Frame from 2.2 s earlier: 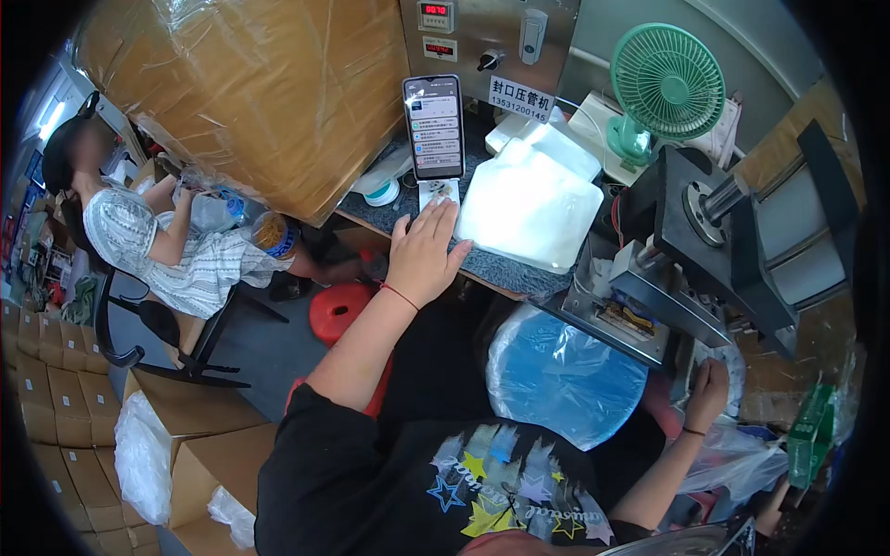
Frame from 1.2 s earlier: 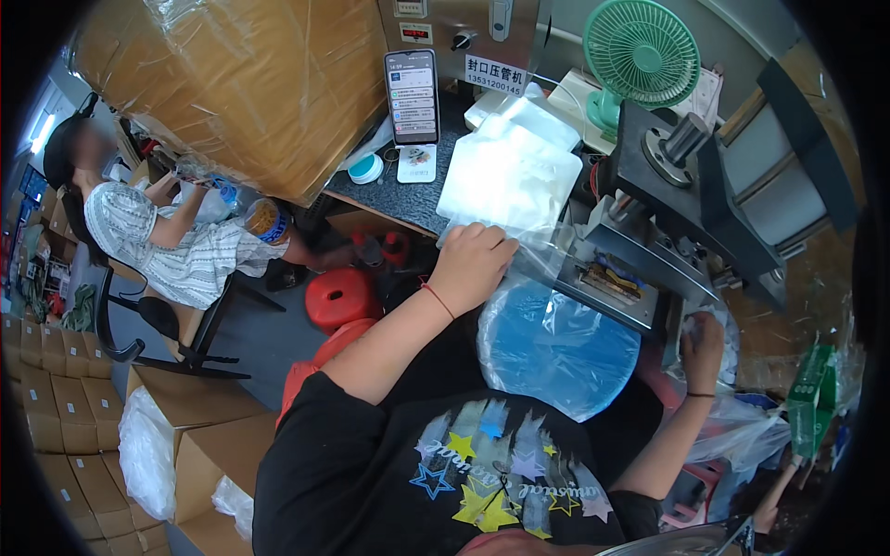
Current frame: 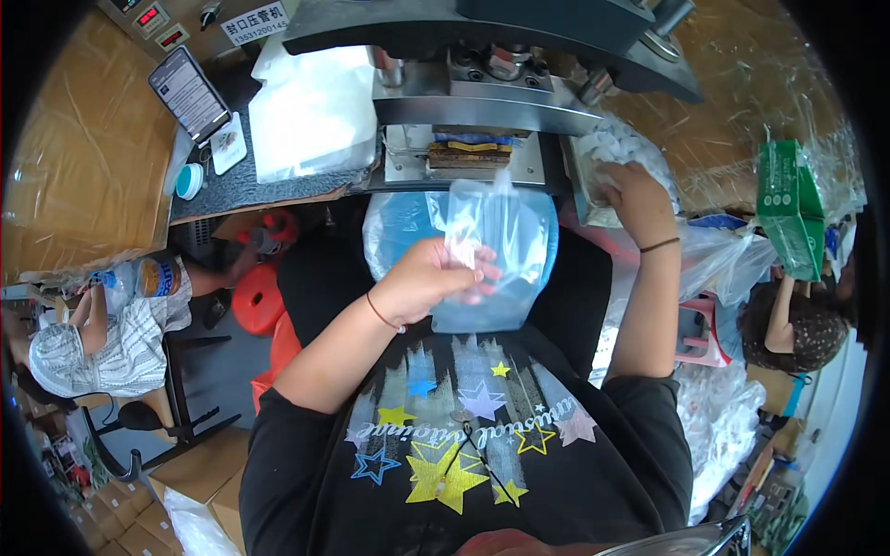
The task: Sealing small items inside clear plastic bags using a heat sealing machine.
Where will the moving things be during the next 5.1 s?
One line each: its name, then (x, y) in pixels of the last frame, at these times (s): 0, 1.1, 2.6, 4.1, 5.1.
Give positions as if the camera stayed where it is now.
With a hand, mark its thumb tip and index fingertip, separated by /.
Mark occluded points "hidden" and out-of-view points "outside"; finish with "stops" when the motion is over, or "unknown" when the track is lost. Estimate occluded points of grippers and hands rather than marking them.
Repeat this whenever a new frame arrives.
clear plastic pouch: (314, 117) (488, 248) (462, 196) hidden hidden
clear plastic pouch: hidden (307, 122) (438, 233) (466, 216) hidden
white plastic spout: hidden (519, 194) (479, 153) hidden hidden
left hand: (485, 272)/(494, 262) (453, 257)/(453, 257) (424, 242)/(424, 246) (436, 213)/(447, 212) (281, 155)/(256, 131)
right hand: (612, 187)/(608, 167) (520, 200)/(523, 184) (523, 204)/(524, 191) (593, 156)/(597, 156) (599, 148)/(602, 144)

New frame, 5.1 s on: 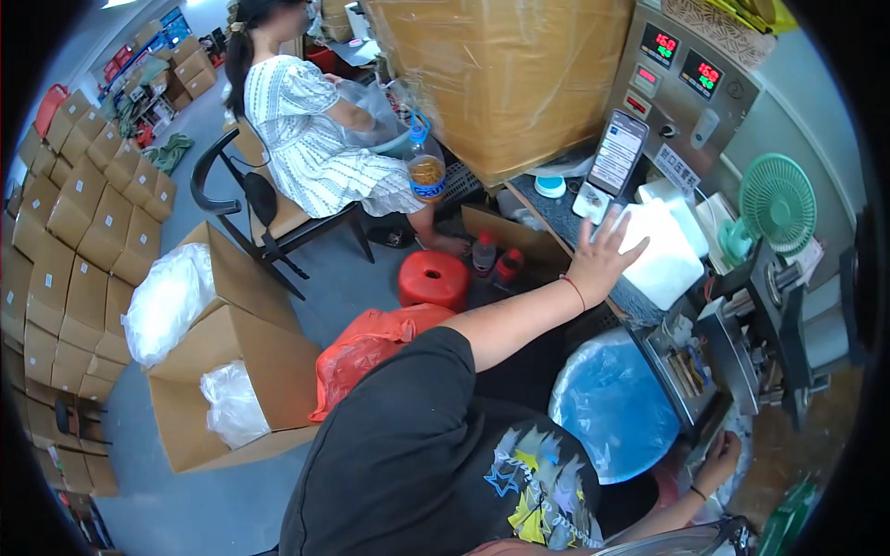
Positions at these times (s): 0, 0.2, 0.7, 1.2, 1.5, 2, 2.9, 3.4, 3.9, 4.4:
clear plastic pouch: (658, 256) (643, 263) (626, 279) (657, 423) (645, 450) (663, 409) (674, 393) hidden hidden hidden
clear plastic pouch: hidden hidden hidden hidden hidden (662, 264) (646, 393) (637, 449) (656, 407) (656, 407)
clear plastic pouch: hidden hidden hidden hidden hidden hidden hidden hidden (663, 260) (663, 382)
white plastic spout: hidden hidden (688, 440) (694, 401) (683, 433) (691, 374) hidden hidden hidden hidden
left hand: (622, 257)/(634, 231) (622, 316)/(630, 287) (606, 309)/(617, 295) (634, 411)/(629, 414) (638, 443)/(632, 453) (650, 409)/(656, 410) (633, 377)/(629, 378) (633, 450)/(634, 456) (663, 320)/(662, 293) (631, 372)/(632, 372)
right hand: (722, 437)/(725, 437) (728, 450)/(737, 442) (690, 444)/(693, 439) (689, 411)/(698, 402) (690, 428)/(687, 429) (707, 466)/(716, 455) (680, 422)/(686, 417) (713, 428)/(717, 418) (710, 460)/(718, 456) (670, 426)/(673, 425)

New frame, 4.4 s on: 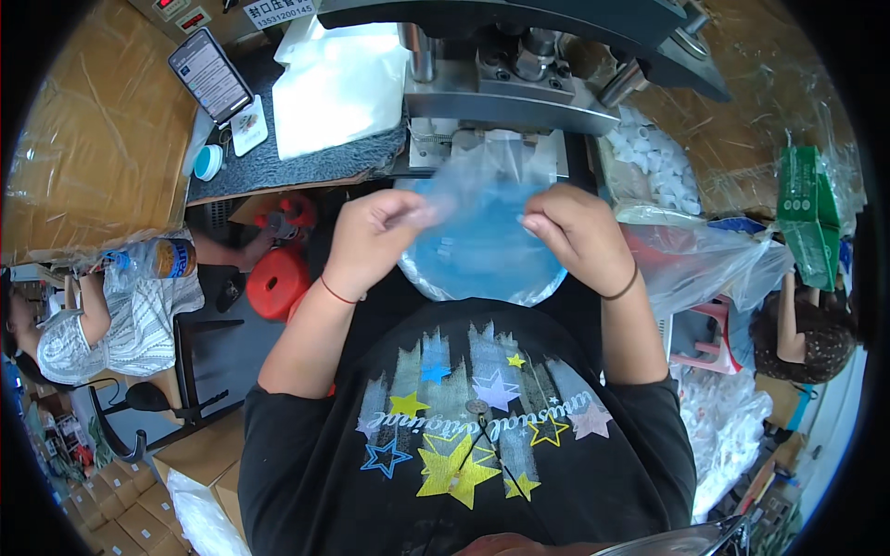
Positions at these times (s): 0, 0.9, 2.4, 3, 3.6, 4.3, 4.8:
clear plastic pouch: (466, 192) (496, 218) hidden hidden hidden hidden hidden
clear plastic pouch: hidden (332, 98) (536, 254) (507, 237) (495, 211) hidden hidden
clear plastic pouch: hidden hidden hidden (340, 96) (351, 125) (521, 277) (510, 229)
white plastic spout: hidden hidden (564, 191) (521, 156) hidden hidden hidden
white plastic spout: hidden hidden hidden hidden (643, 168) (552, 219) (517, 150)
left hand: (427, 215)/(431, 211) (494, 209)/(500, 200) (506, 259)/(507, 263) (500, 244)/(507, 235) (386, 176)/(377, 133) (513, 267)/(521, 281) (507, 233)/(515, 226)
right hand: (530, 219)/(536, 211) (630, 174)/(631, 157) (573, 198)/(570, 181) (630, 170)/(624, 150) (638, 178)/(646, 162) (555, 207)/(557, 207) (640, 181)/(638, 164)

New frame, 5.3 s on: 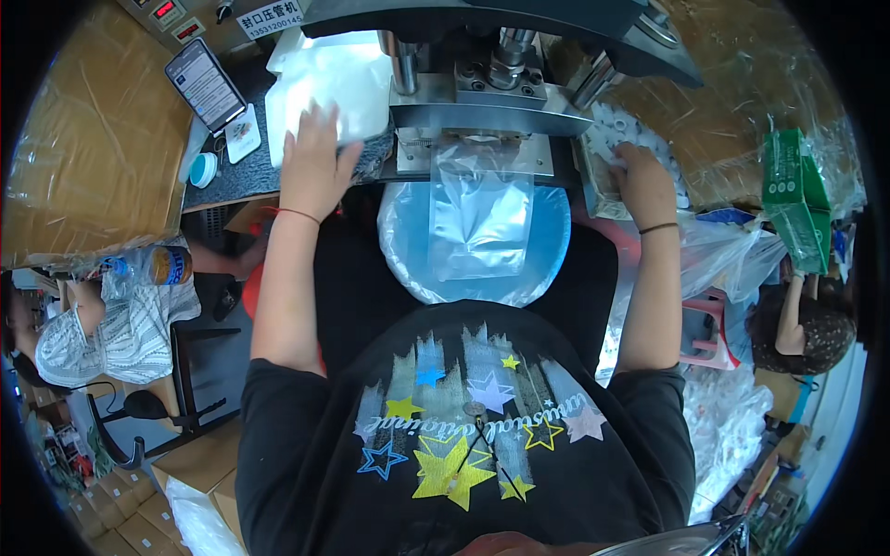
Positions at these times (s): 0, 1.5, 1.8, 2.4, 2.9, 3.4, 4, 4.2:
clear plastic pouch: (328, 100) (481, 213) (481, 213) hidden hidden hidden hidden hidden
clear plastic pouch: hidden (327, 104) (354, 162) (513, 276) (534, 281) (492, 240) (478, 215) (478, 215)
clear plastic pouch: hidden hidden hidden hidden hidden hidden (329, 102) (348, 168)
white plastic spout: hidden hidden (663, 173) (537, 214) (567, 243) (512, 170) hidden hidden
left hand: (353, 142)/(329, 102) (370, 141)/(343, 111) (354, 182)/(355, 168) (491, 272)/(496, 281) (510, 283)/(519, 295) (481, 254)/(495, 240) (362, 144)/(335, 107) (366, 183)/(363, 160)
right hand: (619, 168)/(625, 154) (632, 167)/(635, 153) (654, 176)/(654, 163) (571, 222)/(565, 211) (597, 248)/(582, 231) (623, 179)/(617, 162) (643, 169)/(646, 155) (625, 181)/(631, 166)

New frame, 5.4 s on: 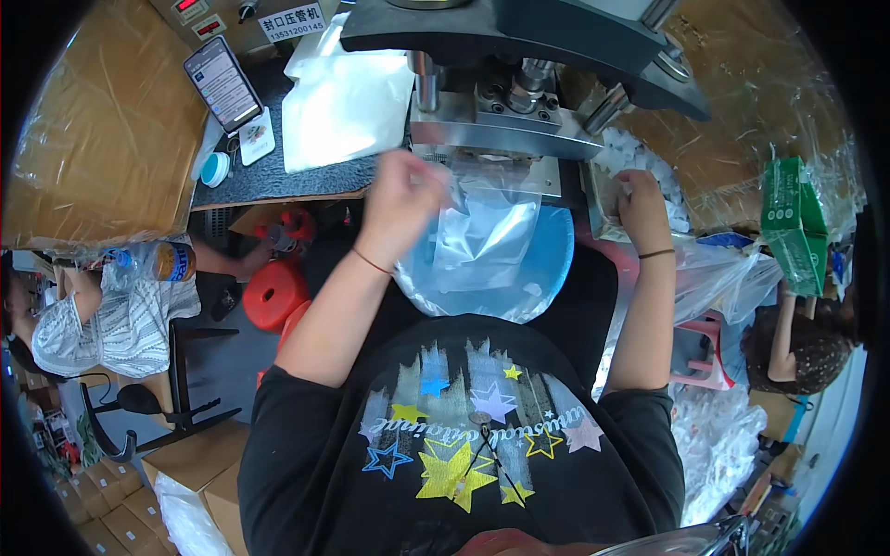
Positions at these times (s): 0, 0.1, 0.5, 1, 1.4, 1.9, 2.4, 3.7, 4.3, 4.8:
clear plastic pouch: (346, 113) (346, 113) (414, 197) (514, 276) (487, 229) (493, 210) hidden hidden hidden hidden
clear plastic pouch: hidden hidden hidden hidden (342, 114) (344, 131) (500, 255) (480, 237) hidden hidden
clear plastic pouch: hidden hidden hidden hidden hidden hidden (342, 118) (428, 204) (524, 281) (488, 231)
white plastic spout: hidden hidden (553, 211) (537, 230) (491, 150) hidden hidden hidden hidden hidden
white plastic spout: hidden hidden hidden hidden hidden hidden (509, 196) (475, 188) hidden hidden
white plastic spout: hidden hidden hidden hidden hidden hidden hidden (531, 227) (550, 215) hidden
left hand: (434, 176)/(419, 159) (383, 148)/(352, 115) (406, 211)/(405, 208) (501, 269)/(508, 276) (478, 217)/(487, 209) (383, 186)/(373, 152) (472, 248)/(473, 252) (402, 209)/(401, 206) (508, 278)/(517, 278) (455, 193)/(440, 179)
right hand: (619, 189)/(618, 172) (621, 188)/(619, 169) (565, 217)/(558, 197) (546, 212)/(538, 200) (606, 183)/(607, 160) (615, 181)/(612, 168) (533, 205)/(531, 192) (545, 221)/(545, 216) (575, 193)/(571, 178) (612, 179)/(615, 169)

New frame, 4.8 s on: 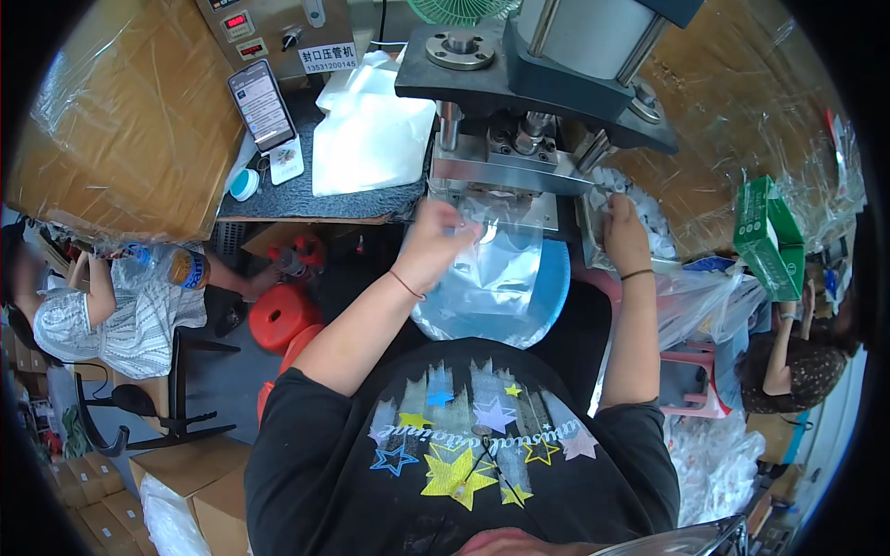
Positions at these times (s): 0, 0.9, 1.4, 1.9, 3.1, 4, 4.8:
clear plastic pouch: (370, 143) (503, 276) (497, 257) (490, 248) hidden hidden hidden
clear plastic pouch: hidden hidden (375, 143) (370, 154) (497, 258) hidden hidden
clear plastic pouch: hidden hidden hidden hidden (371, 144) (500, 271) (493, 259)
white plastic spout: hidden (522, 232) (507, 191) hidden hidden hidden hidden
left hand: (467, 224)/(454, 211) (490, 275)/(496, 288) (489, 255)/(501, 245) (403, 203)/(392, 163) (490, 240)/(497, 236) (480, 271)/(479, 275) (433, 193)/(420, 183)
right hand: (607, 217)/(610, 207) (528, 229)/(529, 225) (603, 215)/(599, 198) (612, 216)/(616, 201) (604, 220)/(610, 212) (524, 220)/(527, 210) (606, 221)/(604, 202)

